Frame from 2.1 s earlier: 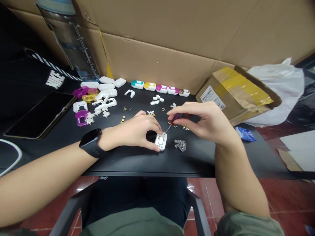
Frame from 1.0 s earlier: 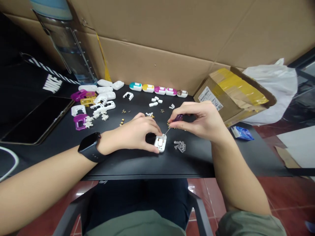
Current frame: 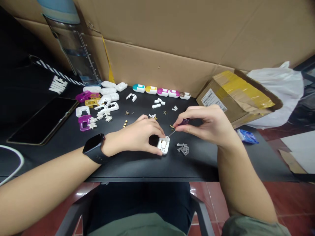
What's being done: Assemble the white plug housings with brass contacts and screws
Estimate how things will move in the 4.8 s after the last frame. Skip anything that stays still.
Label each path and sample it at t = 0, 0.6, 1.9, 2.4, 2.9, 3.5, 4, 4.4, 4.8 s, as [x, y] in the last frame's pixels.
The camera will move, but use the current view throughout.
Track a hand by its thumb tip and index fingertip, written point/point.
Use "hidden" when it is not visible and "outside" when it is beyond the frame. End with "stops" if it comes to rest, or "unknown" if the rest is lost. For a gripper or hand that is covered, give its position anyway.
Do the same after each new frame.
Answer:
white plug housing base: [163, 145] [162, 143] [163, 141] [162, 141] [162, 141] stops
purple and red screwdriver: [177, 128] [200, 118] [197, 127] stops
translucent purple housing cover: [85, 123] [85, 123] [85, 123] [82, 123] [80, 123] [148, 127] [165, 132] [172, 131] [166, 134]
left hand: [164, 156]/[165, 142] [156, 151]/[169, 143] [89, 111]/[87, 107] unknown
right hand: [176, 129]/[177, 128] [189, 109]/[193, 106] [161, 149]/[158, 139] [161, 148]/[159, 140] [161, 148]/[159, 139] [162, 133]/[155, 114] [165, 134]/[155, 131] [165, 138]/[163, 130] [162, 141]/[159, 130]

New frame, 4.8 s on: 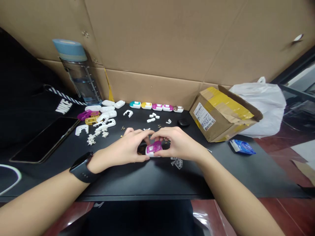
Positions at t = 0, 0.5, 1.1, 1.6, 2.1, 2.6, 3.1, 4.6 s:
white plug housing base: [154, 152] [155, 153] [154, 153] [152, 133] [151, 132] [150, 132] [148, 140] [153, 154]
purple and red screwdriver: [209, 150] [209, 150] [209, 150] [209, 150] [209, 150] [209, 150] hidden [196, 141]
translucent purple housing cover: [155, 147] [156, 149] [156, 151] [155, 130] [156, 130] [157, 130] hidden hidden
left hand: [150, 155]/[155, 137] [151, 158]/[157, 138] [151, 157]/[153, 144] [149, 130]/[145, 131] [146, 133]/[150, 126] [146, 133]/[150, 127] [151, 144]/[154, 134] [154, 160]/[158, 153]
right hand: [154, 154]/[151, 144] [157, 160]/[154, 148] [158, 165]/[155, 149] [154, 136]/[155, 131] [153, 137]/[156, 132] [153, 137]/[155, 131] [150, 143]/[152, 136] [195, 141]/[194, 135]

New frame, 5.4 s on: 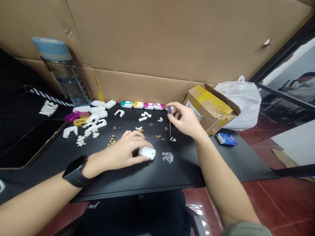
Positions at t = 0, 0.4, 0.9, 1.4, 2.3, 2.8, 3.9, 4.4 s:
purple and red screwdriver: [170, 118] [169, 114] [163, 116] [158, 116] [160, 112] [159, 112] [165, 115] [164, 117]
left hand: [150, 159]/[152, 151] [151, 156]/[155, 149] [150, 156]/[152, 147] [147, 155]/[150, 146] [147, 158]/[150, 144] [149, 159]/[151, 143] [146, 157]/[149, 146] [145, 154]/[148, 147]
right hand: [170, 116]/[166, 108] [171, 110]/[170, 102] [167, 113]/[168, 108] [162, 115]/[164, 110] [166, 112]/[168, 109] [167, 112]/[169, 108] [167, 112]/[169, 108] [167, 114]/[167, 109]

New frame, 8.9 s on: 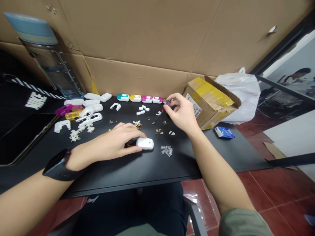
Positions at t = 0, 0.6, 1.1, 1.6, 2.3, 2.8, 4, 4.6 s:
purple and red screwdriver: [164, 109] [163, 111] [161, 110] [150, 117] [160, 115] [157, 121] [154, 124] [156, 129]
right hand: [165, 107]/[167, 102] [164, 108]/[165, 103] [162, 107]/[165, 103] [152, 116]/[151, 111] [159, 111]/[162, 104] [157, 118]/[160, 109] [153, 122]/[155, 115] [150, 134]/[157, 124]

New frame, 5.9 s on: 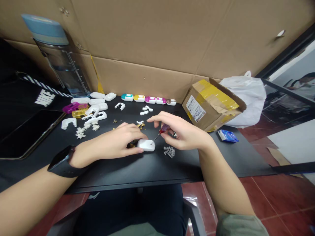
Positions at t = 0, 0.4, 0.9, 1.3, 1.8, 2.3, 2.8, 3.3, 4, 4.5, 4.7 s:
right hand: [162, 135]/[147, 125] [155, 132]/[147, 123] [163, 134]/[149, 131] [157, 136]/[151, 134] [156, 137]/[152, 135] [162, 136]/[152, 138] [163, 137]/[149, 129] [157, 136]/[150, 131] [162, 135]/[150, 120] [160, 133]/[156, 132] [163, 136]/[157, 132]

